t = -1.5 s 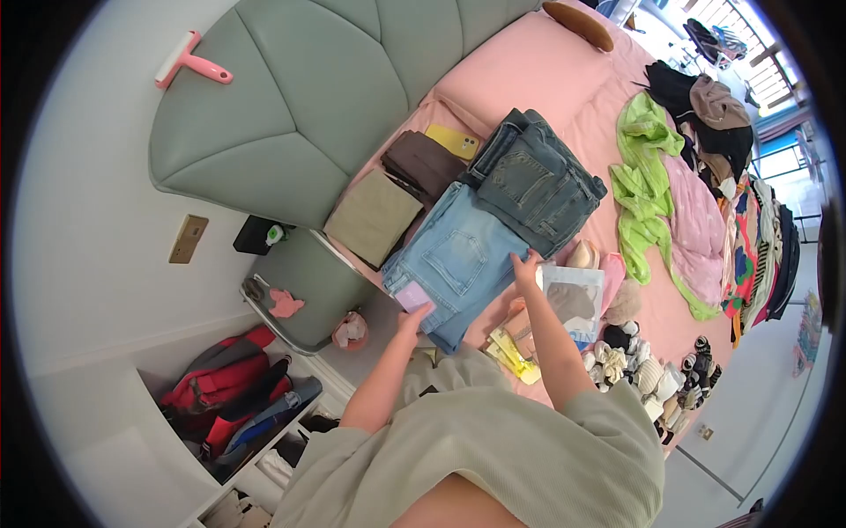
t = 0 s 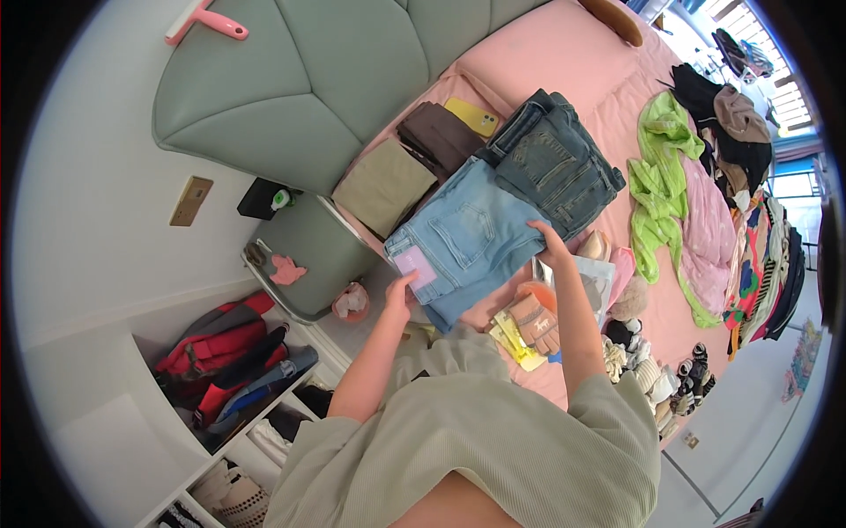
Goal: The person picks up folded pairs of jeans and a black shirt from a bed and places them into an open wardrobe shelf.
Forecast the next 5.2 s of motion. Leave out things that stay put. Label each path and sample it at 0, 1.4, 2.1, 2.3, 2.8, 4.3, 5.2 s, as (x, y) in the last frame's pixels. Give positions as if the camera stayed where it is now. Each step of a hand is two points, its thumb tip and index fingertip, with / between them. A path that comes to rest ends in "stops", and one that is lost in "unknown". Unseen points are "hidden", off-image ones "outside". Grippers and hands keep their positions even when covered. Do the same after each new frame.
light blue jeans with purple patch: (468, 240) (435, 268) (307, 297) (246, 345) (200, 441) (207, 525) outside
left hand: (416, 272)/(415, 272) (379, 301)/(365, 275) (278, 343)/(257, 304) (243, 389)/(218, 352) (226, 476)/(207, 456) outside outside
right hand: (529, 221)/(522, 223) (500, 268)/(506, 258) (406, 239)/(404, 226) (329, 264)/(327, 251) (213, 363)/(207, 346) (179, 510)/(172, 510) (187, 526)/(180, 520)

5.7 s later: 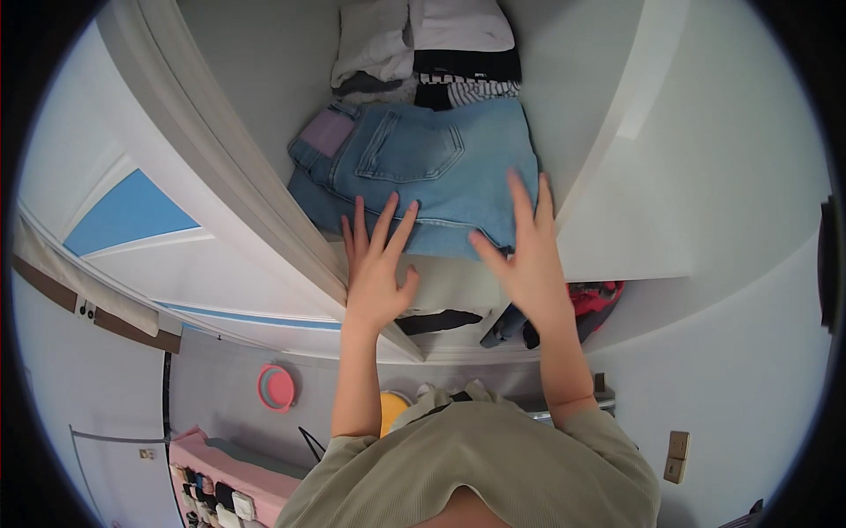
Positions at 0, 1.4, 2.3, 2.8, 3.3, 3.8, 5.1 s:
light blue jeans with purple patch: (416, 172) (429, 163) (424, 160) (423, 164) (441, 162) stops
left hand: (407, 260)/(418, 208) (436, 219)/(470, 185) (449, 221)/(474, 178) (455, 257)/(467, 216) (458, 288)/(473, 271) (533, 372)/(547, 372) outside
right hand: (480, 234)/(519, 170) (500, 227)/(476, 203) (499, 215)/(479, 198) (496, 247)/(503, 210) (508, 275)/(523, 244) (568, 393)/(586, 378) outside

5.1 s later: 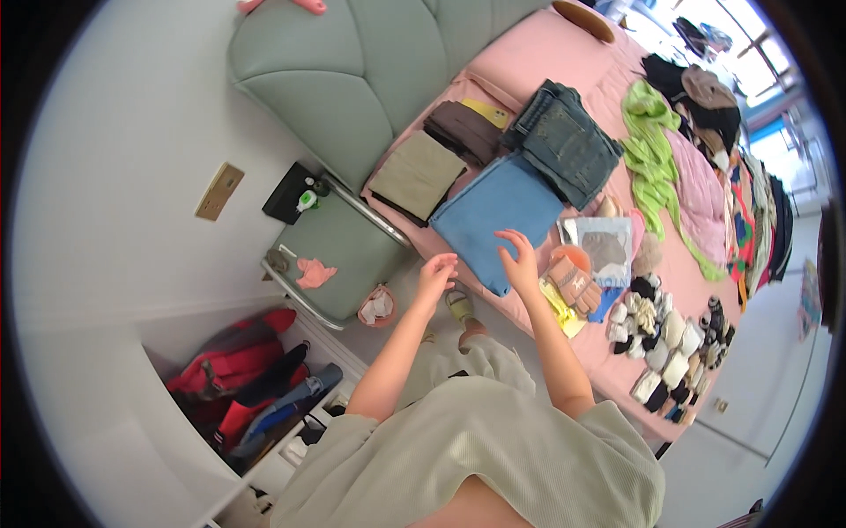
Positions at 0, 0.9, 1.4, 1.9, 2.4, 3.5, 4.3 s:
plain medium blue jeans: (498, 218) (497, 217) (494, 217) (494, 223) (490, 214) (464, 241) (360, 254)
left hand: (452, 266)/(456, 256) (473, 254)/(470, 260) (474, 240)/(473, 236) (471, 250)/(468, 250) (454, 239)/(459, 233) (426, 291)/(415, 266) (340, 362)/(316, 343)
right hand: (501, 249)/(499, 234) (503, 276)/(497, 278) (518, 261)/(504, 268) (507, 263)/(502, 264) (489, 265)/(490, 264) (521, 226)/(520, 219) (459, 188)/(432, 182)

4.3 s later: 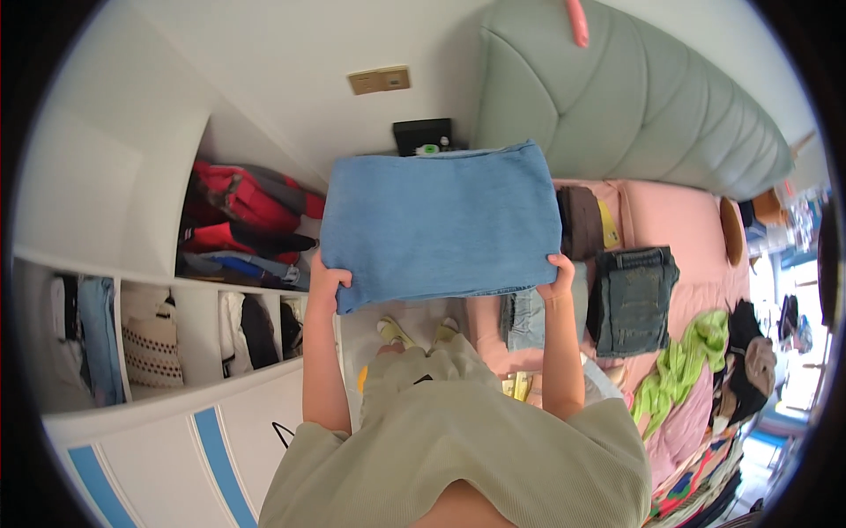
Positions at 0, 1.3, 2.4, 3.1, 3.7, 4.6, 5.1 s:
plain medium blue jeans: (440, 227) (147, 306) (86, 330) (72, 332) (90, 344) stops
left hand: (347, 280)/(344, 250) (140, 373)/(141, 370) (93, 372)/(98, 383) (67, 371)/(59, 381) (100, 376)/(95, 381) (103, 359)/(100, 361) (114, 361)/(99, 365)
right hand: (550, 257)/(537, 234) (202, 268)/(198, 229) (88, 286)/(70, 279) (75, 317)/(72, 302) (93, 310)/(91, 289) (98, 327)/(90, 307) (118, 331)/(100, 331)

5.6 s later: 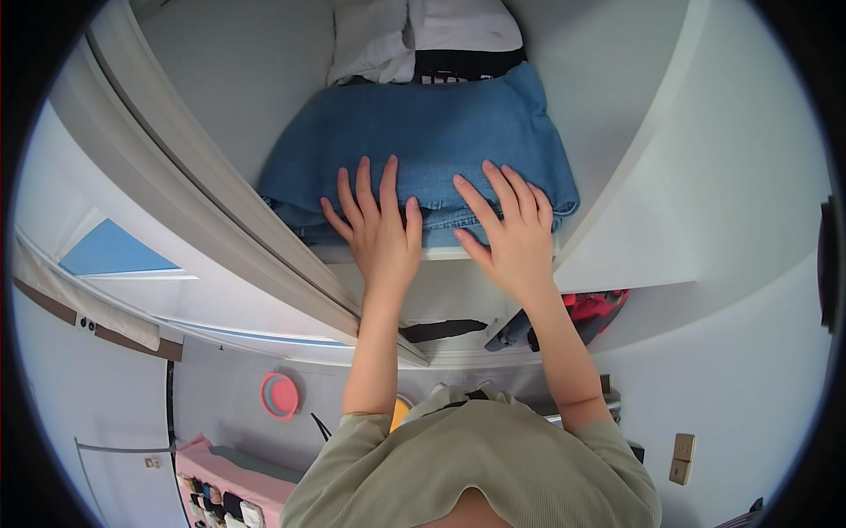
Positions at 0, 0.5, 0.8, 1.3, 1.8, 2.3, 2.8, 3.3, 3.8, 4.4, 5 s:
plain medium blue jeans: (420, 152) (444, 169) stops
left hand: (410, 203)/(393, 165) (441, 271)/(453, 254) (445, 290)/(460, 278) (534, 342)/(553, 337) (612, 472)/(627, 470) (619, 522)/(629, 524) outside outside outside outside outside
right hand: (466, 230)/(463, 183) (499, 278)/(488, 259) (502, 291)/(496, 274) (572, 366)/(579, 357) (616, 486)/(626, 481) outside outside outside outside outside outside

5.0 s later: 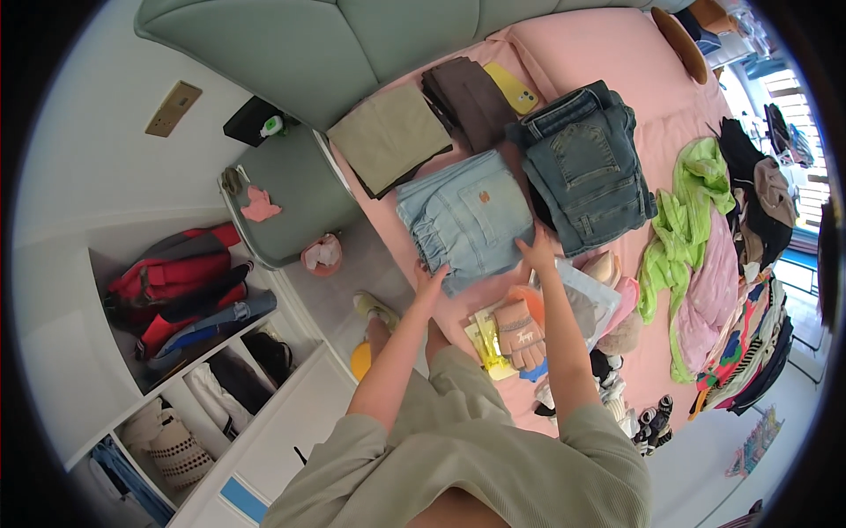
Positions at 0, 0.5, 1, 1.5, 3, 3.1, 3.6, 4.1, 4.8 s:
pale jeans with elastic waistband: (465, 218) (468, 226) (452, 238) (361, 238) (123, 405) (121, 408) (112, 441) (123, 481) (126, 498)
left hand: (446, 264)/(418, 258) (438, 260)/(434, 260) (414, 265)/(410, 249) (313, 298)/(308, 264) (140, 457)/(135, 436) (140, 460)/(136, 441) (146, 491)/(151, 484) (166, 512)/(174, 515) (152, 515)/(156, 523)
right hand: (515, 239)/(537, 217) (522, 242)/(523, 225) (508, 258)/(508, 241) (458, 257)/(455, 226) (133, 373)/(123, 354) (128, 369)/(119, 352) (103, 377)/(98, 370) (108, 424)/(104, 422) (113, 456)/(106, 451)

